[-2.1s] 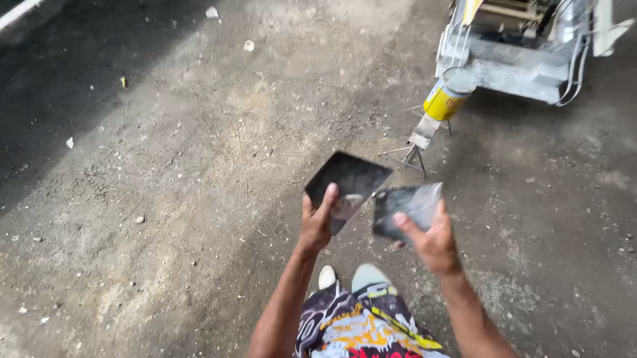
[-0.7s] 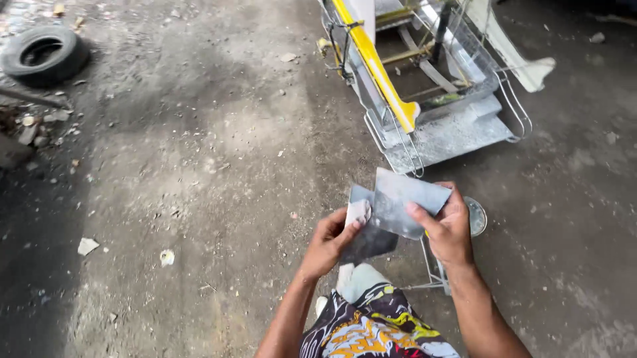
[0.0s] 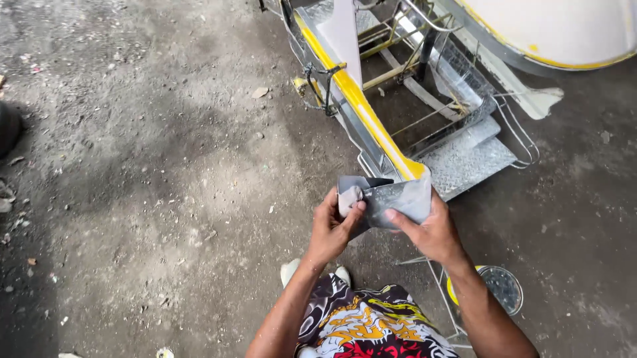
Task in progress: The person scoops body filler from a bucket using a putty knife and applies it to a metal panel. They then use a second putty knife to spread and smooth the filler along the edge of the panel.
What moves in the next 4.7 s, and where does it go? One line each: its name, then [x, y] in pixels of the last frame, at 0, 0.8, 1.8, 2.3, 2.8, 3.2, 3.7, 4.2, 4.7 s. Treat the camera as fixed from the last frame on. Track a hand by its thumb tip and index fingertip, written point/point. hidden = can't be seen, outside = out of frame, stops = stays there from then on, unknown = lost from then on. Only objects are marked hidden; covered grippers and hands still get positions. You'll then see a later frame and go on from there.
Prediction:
dark metal putty knife blade: [358, 199] [309, 91] [341, 42] outside outside outside outside outside outside
shiny metal putty knife blade: [398, 203] [339, 81] outside stops
left hand: [362, 203]/[360, 193] [314, 79]/[312, 84] [343, 34]/[344, 35] outside outside outside outside outside outside
right hand: [391, 215]/[403, 190] [335, 87]/[345, 75] outside [606, 25]/[597, 39] outside outside outside outside outside

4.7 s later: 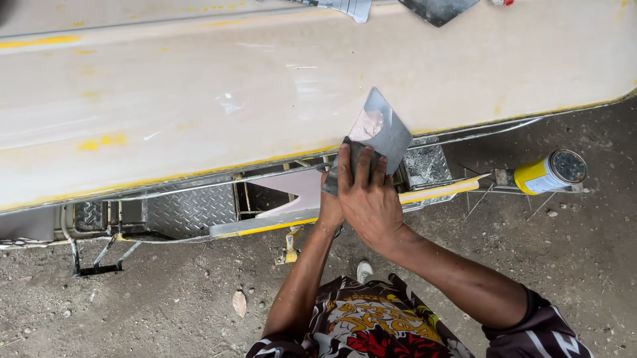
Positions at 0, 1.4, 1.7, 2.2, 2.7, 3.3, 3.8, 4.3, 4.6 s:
dark metal putty knife blade: [378, 131] [340, 216] [344, 231] [347, 245] [353, 224] [340, 224] [328, 242] [328, 232] [337, 240]
shiny metal putty knife blade: [439, 8] [439, 8] [439, 8] [439, 8] [439, 8] [439, 8] [439, 8] outside [418, 34]
worn gray sandpaper square: [355, 167] [401, 260] [395, 222] [395, 214] [366, 261] [370, 243] [325, 6] [331, 18] [331, 18]
left hand: [366, 173]/[350, 147] [329, 217]/[334, 209] [340, 236]/[354, 224] [313, 248]/[349, 207] [316, 232]/[346, 191] [316, 218]/[329, 187] [309, 236]/[310, 208] [313, 230]/[319, 215] [323, 234]/[325, 226]
right hand: [353, 181]/[349, 145] [395, 268]/[386, 254] [394, 226]/[393, 203] [391, 215]/[395, 192] [365, 260]/[371, 219] [369, 243]/[365, 202] [344, 15]/outside [431, 12]/outside [440, 61]/[437, 52]

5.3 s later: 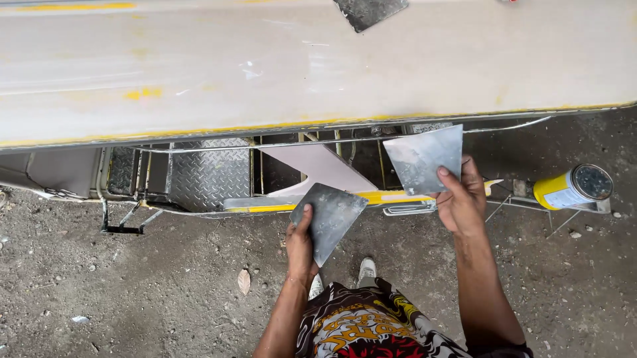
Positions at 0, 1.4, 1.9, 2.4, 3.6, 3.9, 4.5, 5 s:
dark metal putty knife blade: [329, 219] [362, 276] [371, 269] [371, 267] [404, 269] [381, 263] [383, 267] [380, 273]
shiny metal putty knife blade: [426, 159] [417, 283] [425, 275] [429, 266] [430, 274] [415, 283] [398, 282] [393, 247]
left hand: [308, 207]/[314, 208] [364, 278]/[360, 278] [374, 269]/[376, 290] [371, 268]/[374, 277] [408, 275]/[389, 249] [380, 273]/[361, 233] [369, 270]/[370, 237] [362, 252]/[381, 251]
right hand: [442, 171]/[449, 164] [411, 291]/[408, 285] [415, 288]/[413, 274] [418, 280]/[417, 267] [427, 300]/[417, 279] [412, 289]/[406, 276] [398, 290]/[389, 269] [410, 251]/[388, 249]

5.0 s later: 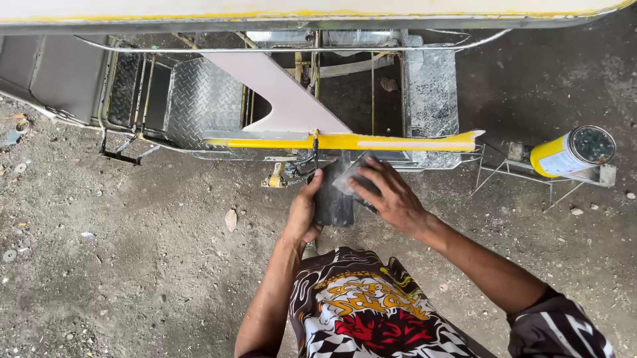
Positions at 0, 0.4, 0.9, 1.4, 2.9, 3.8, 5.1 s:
dark metal putty knife blade: [334, 195] [341, 189] [328, 171] [331, 183] [371, 174] [391, 186] [397, 213]
shiny metal putty knife blade: [356, 179] [365, 171] [343, 195] [359, 175] [401, 208] [397, 236] [396, 263]
left hand: [318, 171]/[340, 177] [326, 171]/[341, 156] [309, 168]/[327, 136] [311, 158]/[338, 145] [372, 176]/[369, 186] [384, 188]/[383, 159] [395, 204]/[392, 212]
right hand: [376, 187]/[351, 180] [366, 185]/[355, 156] [350, 205]/[337, 179] [383, 183]/[346, 174] [392, 213]/[393, 205] [395, 247]/[395, 216] [410, 261]/[407, 245]

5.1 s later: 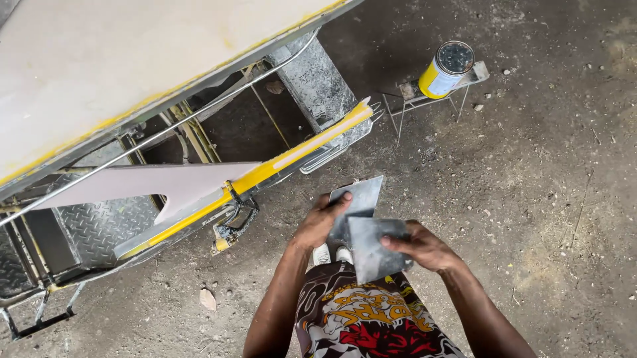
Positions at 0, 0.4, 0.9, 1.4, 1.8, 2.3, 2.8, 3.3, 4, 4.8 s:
dark metal putty knife blade: [355, 203] [413, 189] [481, 146] [470, 132] [500, 97] [477, 76] [485, 73] [495, 68] [483, 64] [539, 51]
shiny metal putty knife blade: [379, 248] [431, 221] [509, 178] [531, 154] [528, 118] [515, 78] [514, 36] [507, 44] [516, 58] [514, 13]
left hand: [349, 197]/[351, 204] [409, 195]/[404, 191] [437, 198]/[442, 172] [466, 130]/[460, 130] [503, 101]/[496, 109] [498, 105]/[466, 81] [475, 74]/[471, 75] [488, 65]/[482, 71] [476, 64]/[465, 70] [532, 37]/[524, 43]
right hand: [388, 240]/[381, 224] [435, 215]/[429, 202] [519, 172]/[512, 156] [534, 151]/[523, 139] [532, 112]/[525, 105] [515, 69]/[503, 65] [516, 31]/[506, 24] [515, 41]/[507, 37] [517, 51]/[504, 52] [519, 12]/[506, 5]

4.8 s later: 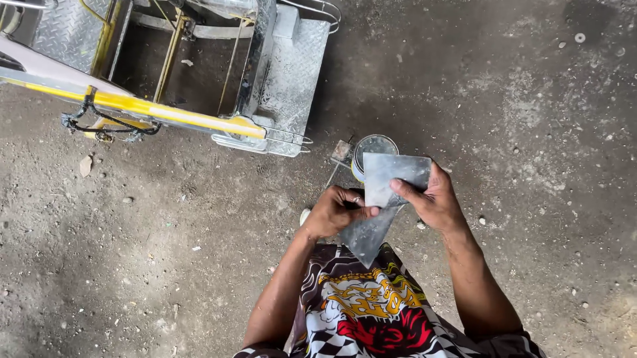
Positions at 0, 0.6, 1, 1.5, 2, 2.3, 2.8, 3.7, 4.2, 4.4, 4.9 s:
dark metal putty knife blade: [368, 232] [360, 189] [381, 173] [373, 177] [321, 179] [352, 196] [361, 176] [345, 158] [333, 179] [337, 179] [354, 182]
shiny metal putty knife blade: [395, 179] [394, 195] [415, 186] [407, 191] [400, 184] [392, 166] [412, 158] [382, 214] [359, 265] [380, 200] hidden
round metal can lid: [376, 150] [376, 150] [376, 150] [376, 150] [376, 150] [372, 134] [378, 116] [398, 161] [403, 156] stops
left hand: [377, 214]/[373, 212] [345, 171]/[360, 172] [310, 214]/[285, 212] [362, 195]/[367, 178] [318, 179]/[319, 176] [350, 191]/[348, 175] [360, 177]/[367, 170] [343, 155]/[344, 157] [330, 176]/[332, 179] [334, 175]/[336, 178] [355, 180]/[356, 172]
right hand: [396, 183]/[402, 165] [395, 195]/[400, 177] [415, 188]/[420, 171] [414, 190]/[416, 174] [414, 172]/[415, 171] [386, 143]/[395, 131] [390, 139]/[393, 137] [379, 196]/[386, 197] [356, 262]/[363, 257] [380, 203]/[386, 195] [369, 185]/[371, 182]

